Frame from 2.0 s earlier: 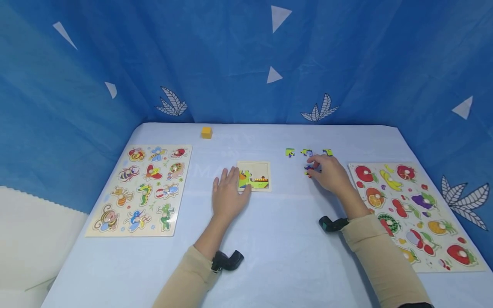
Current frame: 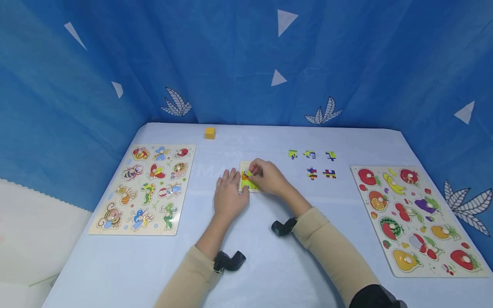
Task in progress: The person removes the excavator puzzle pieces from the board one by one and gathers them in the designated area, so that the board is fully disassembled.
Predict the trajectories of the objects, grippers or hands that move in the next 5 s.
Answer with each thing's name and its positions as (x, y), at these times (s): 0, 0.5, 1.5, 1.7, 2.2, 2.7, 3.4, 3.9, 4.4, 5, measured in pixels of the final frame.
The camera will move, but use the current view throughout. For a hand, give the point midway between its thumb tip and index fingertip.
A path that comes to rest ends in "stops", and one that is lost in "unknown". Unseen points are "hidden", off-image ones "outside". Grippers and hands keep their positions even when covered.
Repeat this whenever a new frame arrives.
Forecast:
green and orange jigsaw piece: (248, 175) (264, 169) (291, 170) stops
right hand: (248, 175) (266, 170) (293, 171) (296, 170) (297, 171) (297, 170) (277, 176) (268, 186) stops

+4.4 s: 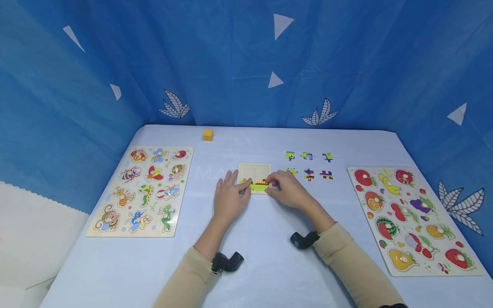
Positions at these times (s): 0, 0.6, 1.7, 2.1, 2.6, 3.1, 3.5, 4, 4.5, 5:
red-striped green corner jigsaw piece: (263, 186) (263, 186) (272, 184) (302, 189) (327, 192) (330, 195) stops
right hand: (266, 188) (266, 187) (271, 182) (302, 187) (327, 191) (330, 194) (328, 193) (293, 185) (273, 183) (259, 183)

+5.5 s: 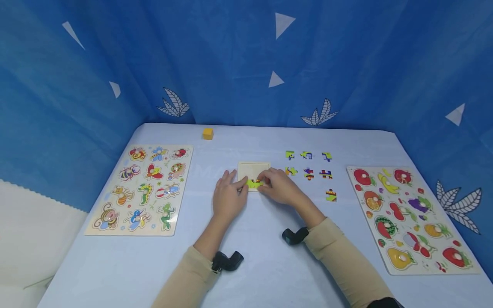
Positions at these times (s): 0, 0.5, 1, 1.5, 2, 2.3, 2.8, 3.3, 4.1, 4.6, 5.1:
green edge jigsaw piece with dark red tab: (254, 184) (254, 183) (273, 182) (304, 186) (308, 188) (309, 189) stops
lime green corner jigsaw piece: (247, 183) (247, 183) (247, 183) (247, 183) (247, 183) (247, 183) (247, 183) (247, 183) (245, 183) (245, 182) (257, 179)
right hand: (257, 186) (258, 184) (276, 183) (308, 186) (313, 189) (315, 189) (309, 184) (279, 183) (247, 182) (245, 182) (257, 179)

